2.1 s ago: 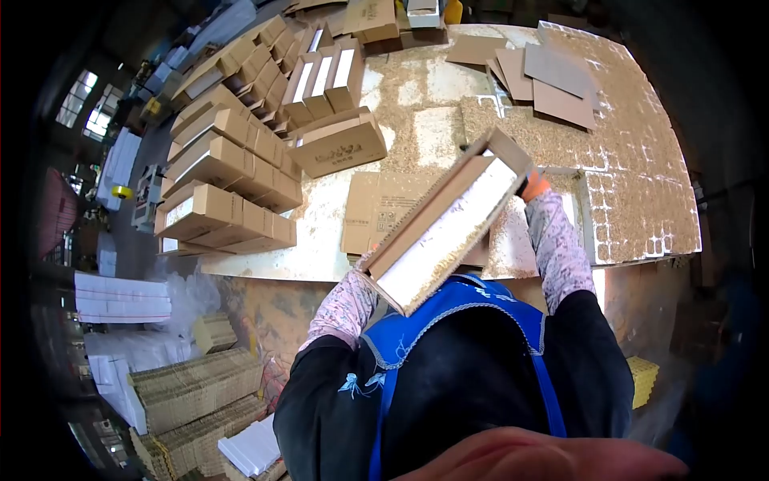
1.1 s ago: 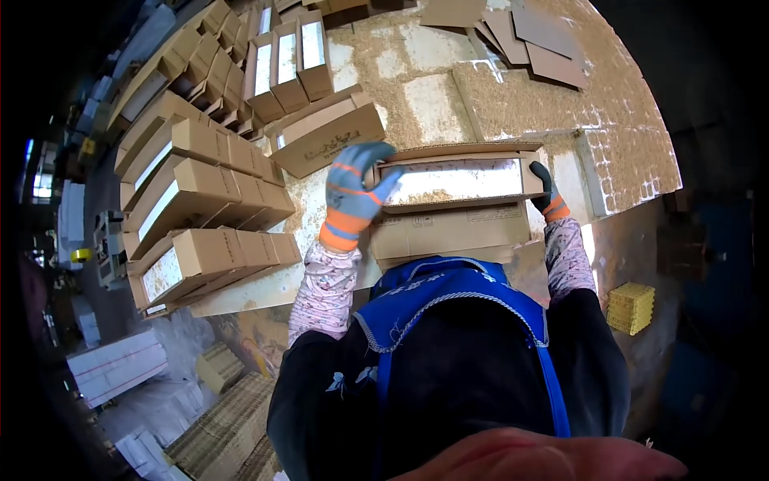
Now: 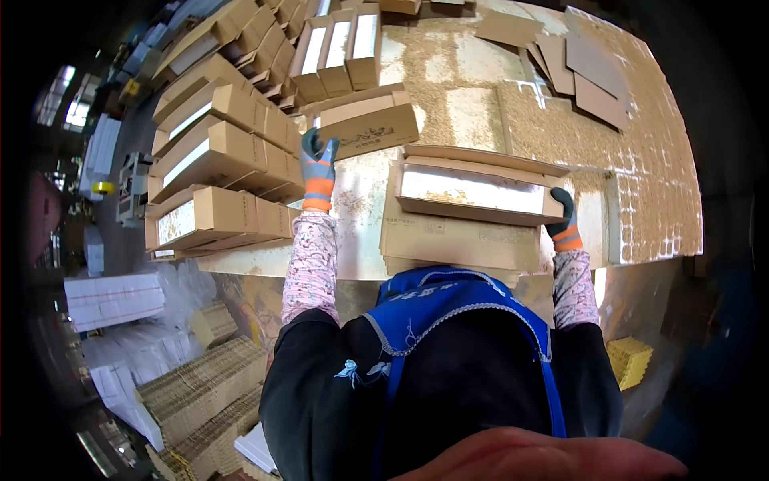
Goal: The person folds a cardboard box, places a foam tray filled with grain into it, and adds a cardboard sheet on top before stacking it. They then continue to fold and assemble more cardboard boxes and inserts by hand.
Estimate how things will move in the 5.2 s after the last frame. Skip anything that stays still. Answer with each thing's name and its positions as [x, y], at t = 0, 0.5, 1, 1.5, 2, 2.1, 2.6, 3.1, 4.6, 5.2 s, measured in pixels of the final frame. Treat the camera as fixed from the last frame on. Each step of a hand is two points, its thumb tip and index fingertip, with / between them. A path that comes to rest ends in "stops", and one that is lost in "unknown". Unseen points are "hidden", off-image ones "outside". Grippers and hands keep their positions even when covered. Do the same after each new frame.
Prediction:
brown cardboard box: [481, 186] [458, 62] [362, 104] [353, 100] [340, 98] [337, 98] [341, 95] [346, 98] [310, 86] [310, 86]
brown cardboard box: [361, 123] [364, 129] [366, 134] [367, 140] [362, 138] [361, 138] [353, 133] [342, 124] stops
brown cardboard box: [460, 234] [460, 234] [460, 234] [460, 234] [460, 234] [460, 234] [460, 234] [460, 234] [465, 213] [492, 215]
left hand: [336, 143]/[316, 130] [327, 152]/[312, 131] [329, 153]/[314, 140] [337, 153]/[309, 146] [333, 149]/[313, 147] [333, 149]/[311, 148] [332, 147]/[311, 143] [340, 147]/[321, 153] [400, 247]/[379, 234] [429, 254]/[414, 242]
right hand: [558, 193]/[548, 183] [546, 90]/[525, 76] [420, 93]/[420, 74] [427, 67]/[423, 65] [413, 61]/[396, 73] [412, 61]/[395, 71] [407, 70]/[401, 77] [416, 72]/[403, 84] [543, 246]/[553, 236] [610, 223]/[604, 211]

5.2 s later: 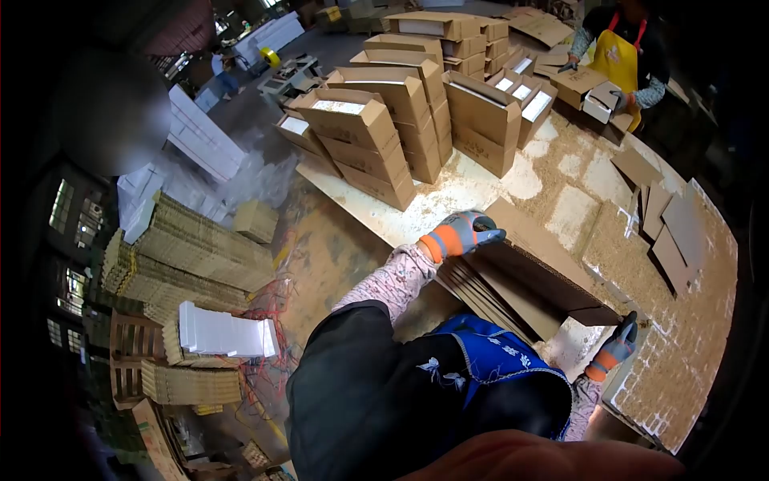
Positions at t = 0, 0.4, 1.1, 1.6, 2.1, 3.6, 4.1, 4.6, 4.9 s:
brown cardboard box: [547, 267] [545, 260] [546, 259] [550, 256] [561, 243] [567, 222] [528, 223] [519, 223] [495, 213]
left hand: [496, 238]/[489, 231] [502, 206]/[484, 208] [533, 225]/[549, 193] [523, 236]/[542, 209] [506, 176]/[514, 182] [523, 200]/[530, 201] [493, 203]/[504, 197] [492, 203]/[503, 209] [471, 198]/[477, 197]
right hand: [628, 320]/[629, 312] [612, 300]/[619, 280] [617, 295]/[586, 282] [576, 297]/[582, 276] [622, 258]/[614, 261] [601, 254]/[608, 248] [559, 271]/[556, 263] [548, 273]/[543, 262] [599, 240]/[601, 235]

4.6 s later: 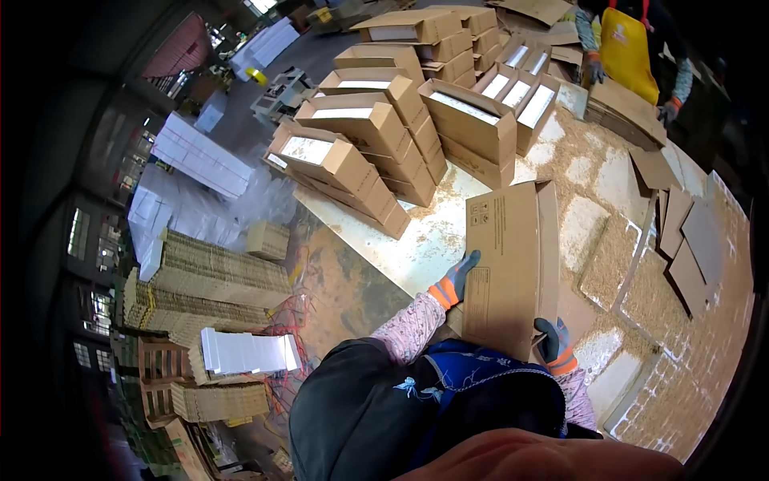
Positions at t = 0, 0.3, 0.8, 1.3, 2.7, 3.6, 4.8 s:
brown cardboard box: [511, 267] [483, 257] [457, 283] [444, 287] [545, 282] [549, 293] [572, 296]
white foam tray of grain: [610, 261] [610, 261] [609, 257] [608, 260] [595, 314] [596, 330] [594, 286]
left hand: [476, 251]/[493, 252] [450, 249]/[461, 242] [424, 277]/[432, 268] [409, 279]/[420, 273] [536, 252]/[544, 234] [542, 266]/[548, 247] [559, 271]/[564, 276]
right hand: [538, 329]/[534, 315] [607, 273]/[610, 264] [599, 274]/[612, 273] [615, 268]/[616, 261] [586, 351]/[618, 331] [591, 368]/[623, 345] [592, 314]/[598, 293]

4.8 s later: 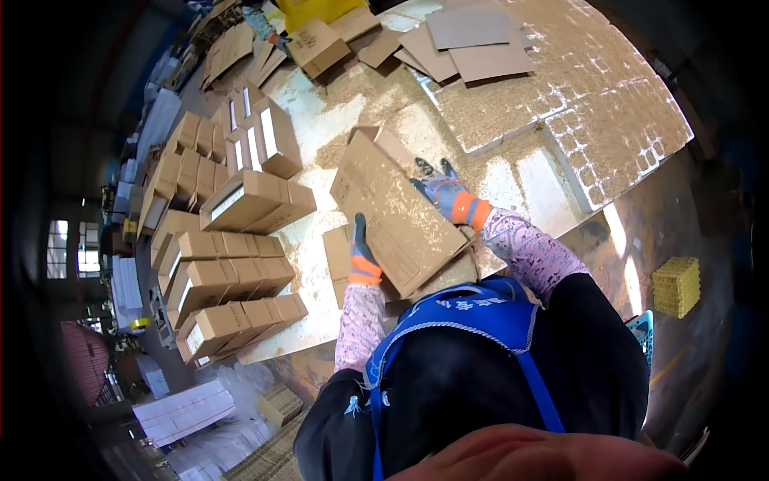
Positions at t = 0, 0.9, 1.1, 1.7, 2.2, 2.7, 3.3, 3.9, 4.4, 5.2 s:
brown cardboard box: [396, 210] [402, 208] [401, 215] [401, 222] [380, 242] [348, 245] [363, 220] [372, 251] [369, 257] [368, 258]
white foam tray of grain: [408, 180] [420, 190] hidden hidden hidden [310, 209] [351, 210] [363, 245] [376, 245] [368, 249]
grey cardboard sheet: [469, 30] [442, 115] [439, 147] [446, 182] [390, 179] [379, 199] [369, 218] [387, 253] [394, 255] [393, 256]
left hand: [359, 217]/[377, 208] [363, 224]/[382, 219] [367, 225]/[379, 222] [368, 232]/[376, 222] [348, 252]/[365, 234] [324, 261]/[347, 234] [357, 262]/[362, 242] [338, 300]/[341, 291] [363, 266]/[358, 252] [375, 271]/[369, 256]
right hand: [430, 196]/[413, 181] [481, 106]/[478, 79] [474, 135]/[467, 112] [466, 191]/[458, 159] [403, 244]/[395, 211] [353, 263]/[332, 243] [442, 216]/[428, 204] [429, 233]/[427, 211] [423, 226]/[425, 209] [414, 242]/[420, 213]

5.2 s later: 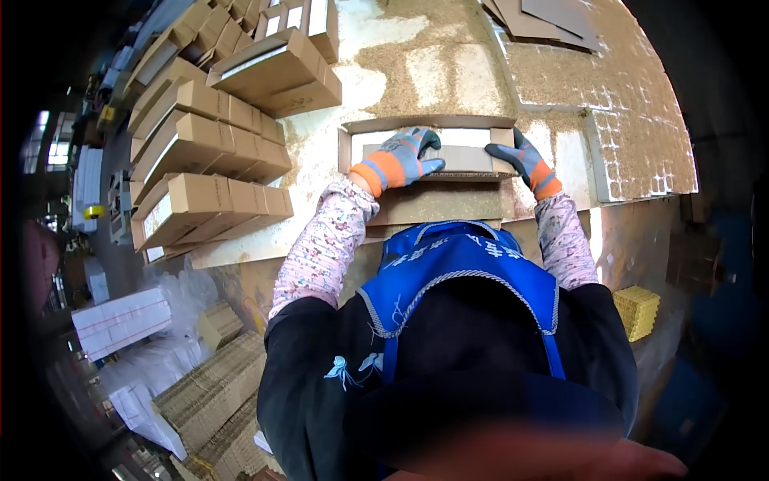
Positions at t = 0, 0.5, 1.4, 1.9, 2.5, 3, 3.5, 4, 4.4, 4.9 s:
brown cardboard box: [429, 150] [434, 146] [327, 110] stops
brown cardboard box: [433, 201] [433, 201] [433, 201] [433, 201] [434, 175] [438, 146] [434, 158] [440, 153] [404, 126] [417, 139]
white foam tray of grain: [439, 138] [432, 132] [323, 102] stops
grey cardboard sheet: [454, 159] [431, 152] [326, 112] [329, 112] hidden hidden hidden hidden hidden hidden
white foam tray of grain: [614, 154] [614, 154] [614, 154] [614, 154] [614, 154] [614, 154] [614, 154] [614, 154] [608, 153] [599, 177]
left hand: [441, 163]/[433, 147] [369, 155]/[352, 124] [284, 135]/[288, 127] [274, 139]/[284, 135] [380, 217]/[351, 194] [355, 158]/[350, 163] [410, 201]/[395, 170] [431, 180]/[444, 137] [410, 159]/[389, 110] [417, 145]/[431, 142]
right hand: [490, 148]/[493, 128] [494, 144]/[491, 132] [357, 83]/[359, 79] [397, 74]/[397, 86] [505, 212]/[518, 184] [535, 142]/[535, 125] [512, 155]/[521, 124] [514, 169]/[507, 155] [595, 165]/[610, 160] [597, 207]/[611, 204]

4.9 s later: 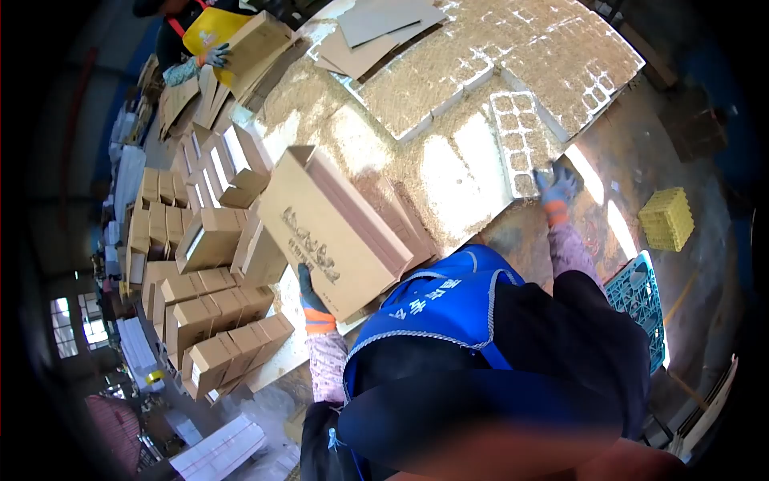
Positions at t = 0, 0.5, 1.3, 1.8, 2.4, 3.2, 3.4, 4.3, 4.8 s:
brown cardboard box: [336, 231] [355, 214] [330, 218] [334, 241] [334, 248] [328, 242] [317, 245] [299, 210] [346, 202]
white foam tray of grain: [524, 142] [492, 143] [334, 189] [335, 204] [337, 219] hidden hidden hidden [328, 197]
grey cardboard sheet: hidden hidden hidden hidden [328, 89] [318, 244] [299, 258] [282, 207] [325, 221]
left hand: [301, 268]/[317, 253] [326, 252]/[332, 240] [296, 267]/[312, 247] [298, 279]/[312, 263] [302, 273]/[316, 261] [295, 296]/[303, 278] [288, 303]/[297, 282] [286, 283]/[293, 255] [368, 267]/[366, 261]
right hand: [531, 180]/[547, 165] [509, 179]/[515, 158] [357, 257]/[340, 241] [357, 112]/[357, 101] [359, 95]/[353, 83] [345, 277]/[346, 246] [333, 288]/[325, 260] [359, 217]/[345, 213] [396, 215]/[385, 195]

